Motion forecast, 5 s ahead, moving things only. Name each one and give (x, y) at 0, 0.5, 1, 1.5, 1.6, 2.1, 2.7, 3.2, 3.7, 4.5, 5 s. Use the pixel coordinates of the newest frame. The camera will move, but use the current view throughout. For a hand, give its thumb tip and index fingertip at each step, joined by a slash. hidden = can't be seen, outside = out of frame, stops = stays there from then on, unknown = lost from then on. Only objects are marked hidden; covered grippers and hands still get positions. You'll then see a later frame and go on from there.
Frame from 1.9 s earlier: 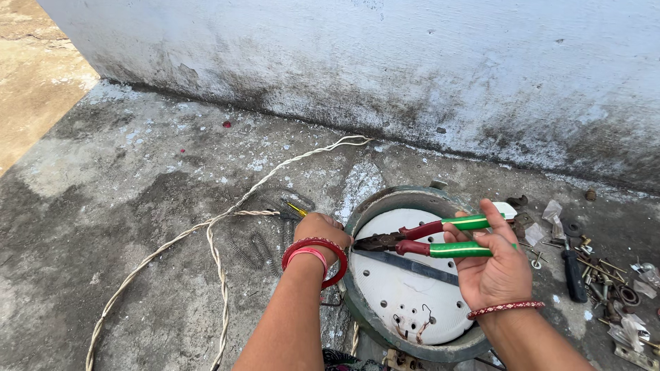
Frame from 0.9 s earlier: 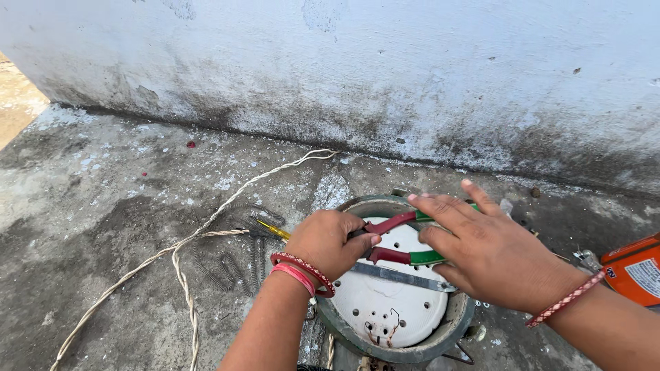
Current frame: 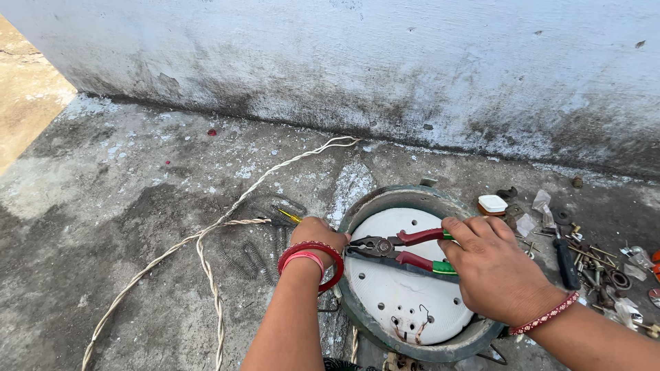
pliers with red and green handles: (415, 249) (410, 252) (409, 257) (409, 256) (409, 258) (407, 262) (413, 259) (555, 218) (537, 246) (567, 262) (567, 262)
round green electric stove with white ceramic plate: (410, 275) (410, 277) (410, 279) (409, 278) (410, 279) (409, 280) (411, 278) (427, 274) (422, 272) (421, 267) (408, 242)
left hand: (348, 240)/(330, 240) (347, 238)/(333, 238) (348, 241)/(335, 242) (346, 241)/(334, 238) (346, 241)/(333, 240) (345, 240)/(332, 239) (346, 243)/(333, 242) (360, 236)/(336, 247) (359, 260)/(337, 243) (361, 247)/(348, 237) (398, 210)/(327, 189)
right hand: (470, 269)/(446, 243) (463, 277)/(440, 245) (458, 279)/(439, 250) (459, 288)/(435, 250) (460, 288)/(439, 256) (446, 300)/(439, 262) (446, 294)/(436, 267) (553, 260)/(565, 255) (542, 288)/(546, 274) (497, 281)/(513, 242) (460, 276)/(465, 243)

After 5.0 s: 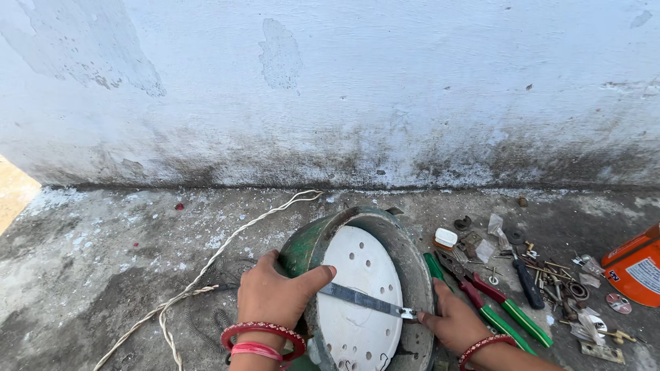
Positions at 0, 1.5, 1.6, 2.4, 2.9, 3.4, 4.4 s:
round green electric stove with white ceramic plate: (356, 294) (398, 274) (396, 274) (408, 289) (411, 288) (407, 278) (401, 291)
green-handled screwdriver: hidden hidden (454, 289) (568, 190) (478, 300) (452, 337) (452, 337)
black-handled screwdriver: (525, 278) (525, 278) (525, 278) (525, 278) (525, 278) (526, 272) (420, 206)
left hand: (329, 274)/(273, 259) (433, 292)/(350, 240) (432, 291)/(349, 240) (443, 288)/(363, 237) (440, 280)/(367, 234) (434, 277)/(364, 233) (443, 278)/(373, 228)
right hand: (415, 315)/(418, 280) (459, 295)/(461, 287) (465, 297)/(466, 292) (555, 206)/(555, 199) (475, 310)/(483, 304) (531, 285)/(540, 272) (407, 186)/(422, 170)

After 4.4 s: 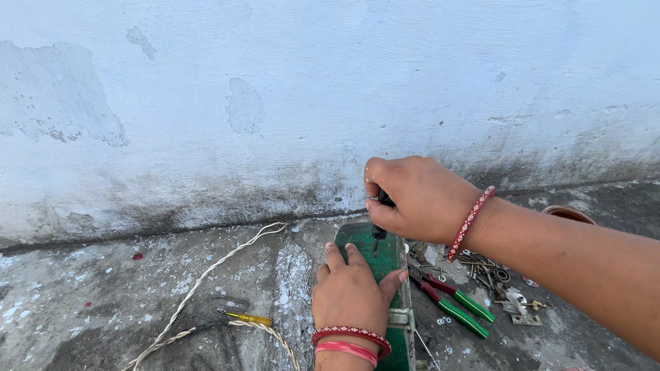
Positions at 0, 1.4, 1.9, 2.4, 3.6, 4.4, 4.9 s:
round green electric stove with white ceramic plate: (373, 294) (372, 297) (374, 298) (373, 298) (373, 300) (373, 303) (351, 302)
black-handled screwdriver: (381, 222) (359, 222) (356, 226) (353, 225) (370, 238) (377, 218) (457, 307)
left hand: (404, 276)/(344, 246) (404, 274)/(356, 245) (406, 274)/(355, 239) (404, 273)/(356, 244) (405, 276)/(357, 240) (403, 278)/(356, 241) (322, 265)/(309, 250)
right hand: (371, 205)/(380, 193) (361, 251)/(332, 213) (360, 227)/(341, 221) (355, 240)/(330, 215) (354, 218)/(364, 204) (392, 214)/(380, 212) (465, 301)/(468, 295)

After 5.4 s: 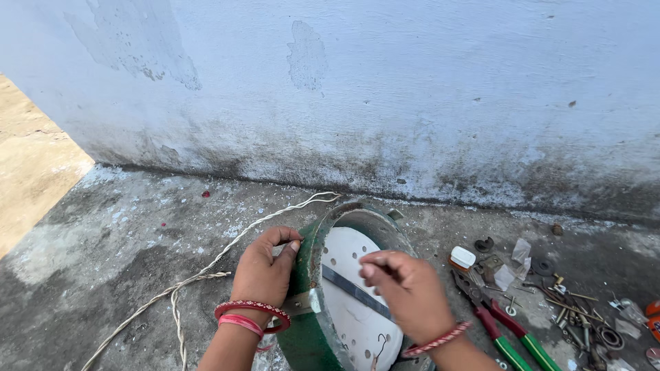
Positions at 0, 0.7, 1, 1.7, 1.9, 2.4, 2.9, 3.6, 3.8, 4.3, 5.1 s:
round green electric stove with white ceramic plate: (351, 291) (343, 296) (341, 298) (346, 302) (346, 302) (344, 303) (343, 302) (341, 305) (342, 305) stops
left hand: (295, 244)/(297, 240) (260, 262)/(265, 264) (260, 270)/(264, 274) (269, 279)/(272, 284) stops
right hand: (369, 271)/(362, 267) (273, 277)/(270, 280) (271, 284)/(270, 281) (273, 291)/(273, 288) (275, 294)/(277, 290) (275, 293)/(276, 289) (273, 291)/(276, 287) (274, 293)/(273, 287) (277, 291)/(277, 289) (272, 291)/(273, 287) (285, 286)/(279, 287)

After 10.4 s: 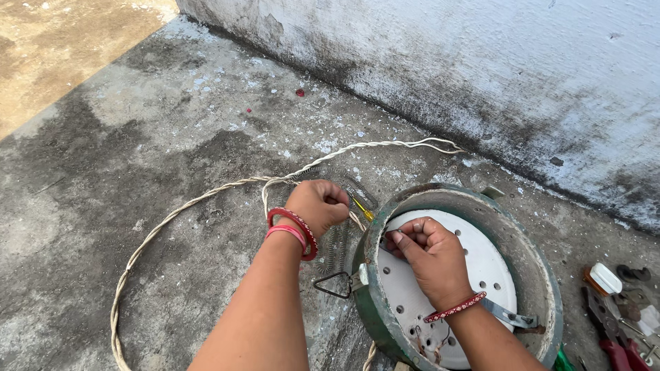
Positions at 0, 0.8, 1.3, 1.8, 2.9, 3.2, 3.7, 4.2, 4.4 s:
left hand: (342, 215)/(343, 210) (317, 237)/(326, 235) (329, 237)/(334, 232) (391, 229)/(379, 204) (393, 230)/(376, 213) stops
right hand: (397, 235)/(396, 234) (410, 240)/(409, 237) (400, 241)/(396, 237) (387, 241)/(393, 239) stops

